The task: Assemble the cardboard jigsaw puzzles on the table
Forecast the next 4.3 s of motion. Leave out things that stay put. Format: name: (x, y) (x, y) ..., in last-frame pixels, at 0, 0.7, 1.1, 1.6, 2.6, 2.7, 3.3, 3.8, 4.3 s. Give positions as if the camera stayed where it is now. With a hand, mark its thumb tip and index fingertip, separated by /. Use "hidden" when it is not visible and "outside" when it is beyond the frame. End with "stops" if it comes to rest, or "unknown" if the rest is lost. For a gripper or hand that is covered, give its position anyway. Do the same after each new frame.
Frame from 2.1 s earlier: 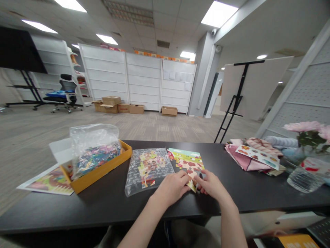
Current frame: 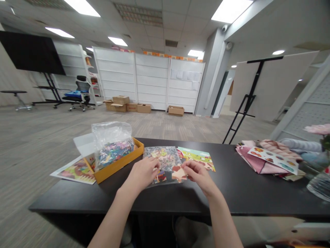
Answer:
partly assembled farm jigsaw puzzle: (197, 158) (197, 158) (197, 158) (197, 158) (202, 171) (202, 172) (203, 173) (203, 172) (198, 166)
red barn puzzle chunk: (180, 154) (180, 154) (180, 154) (180, 154) (190, 183) (191, 186) (189, 185) (190, 185) (198, 183)
left hand: (157, 169)/(160, 168) (161, 156)/(163, 155) (156, 156)/(159, 155) (167, 165)/(173, 164) (187, 172)/(188, 173) (191, 177)/(190, 176) (194, 193)/(191, 185) (194, 193)/(193, 185) (201, 189)/(194, 181)
right hand: (182, 167)/(181, 170) (156, 165)/(151, 157) (178, 164)/(174, 164) (201, 173)/(200, 168) (217, 174)/(216, 168) (217, 174)/(215, 168) (216, 170)/(217, 167) (215, 166)/(217, 166) (215, 160)/(217, 160)

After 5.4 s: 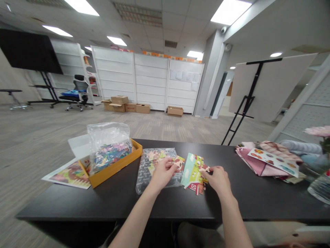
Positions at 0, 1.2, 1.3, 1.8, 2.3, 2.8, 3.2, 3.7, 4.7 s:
partly assembled farm jigsaw puzzle: (194, 172) (194, 172) (194, 172) (194, 172) (194, 172) (194, 172) (194, 172) (201, 171) (198, 172)
small brown and beige puzzle chunk: (205, 169) (181, 173) (182, 175) (161, 180) hidden hidden hidden hidden hidden
pink and yellow puzzle chunk: hidden hidden hidden (208, 180) (208, 180) (208, 180) (207, 178) (210, 179) (216, 180)
left hand: (180, 165)/(176, 162) (179, 171)/(178, 165) (174, 176)/(174, 163) (160, 158)/(162, 158) (157, 161)/(161, 160) (160, 164)/(167, 158) (182, 178)/(182, 173) (198, 194)/(197, 185) (196, 195)/(191, 183)
right hand: (203, 169)/(207, 173) (186, 169)/(185, 167) (187, 170)/(186, 172) (168, 178)/(164, 176) (154, 171)/(150, 164) (179, 172)/(174, 171) (212, 179)/(213, 176) (210, 181)/(213, 178) (219, 174)/(217, 172)

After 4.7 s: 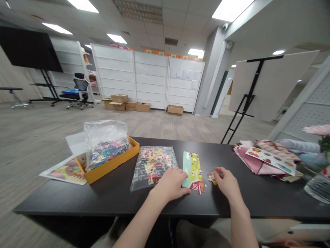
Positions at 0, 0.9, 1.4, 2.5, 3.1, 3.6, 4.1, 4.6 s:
red barn puzzle chunk: (197, 186) (197, 184) (197, 184) (194, 175) (158, 171) hidden hidden hidden
left hand: (191, 193)/(186, 181) (193, 190)/(186, 180) (192, 191)/(185, 180) (158, 179)/(162, 163) (152, 158)/(153, 159) (149, 158)/(152, 156) (157, 166)/(164, 167) (162, 166)/(167, 166)
right hand: (216, 172)/(214, 170) (198, 176)/(200, 175) (198, 178)/(197, 174) (199, 166)/(199, 163) (156, 172)/(157, 160) (166, 173)/(164, 174) (185, 181)/(193, 177) (196, 182)/(201, 182)

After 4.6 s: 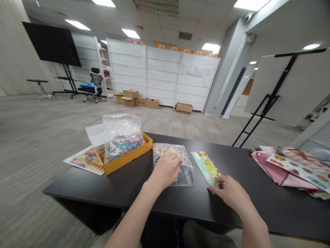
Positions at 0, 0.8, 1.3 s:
right hand: (211, 185)/(215, 185) (210, 184)/(208, 175) (212, 178)/(211, 178)

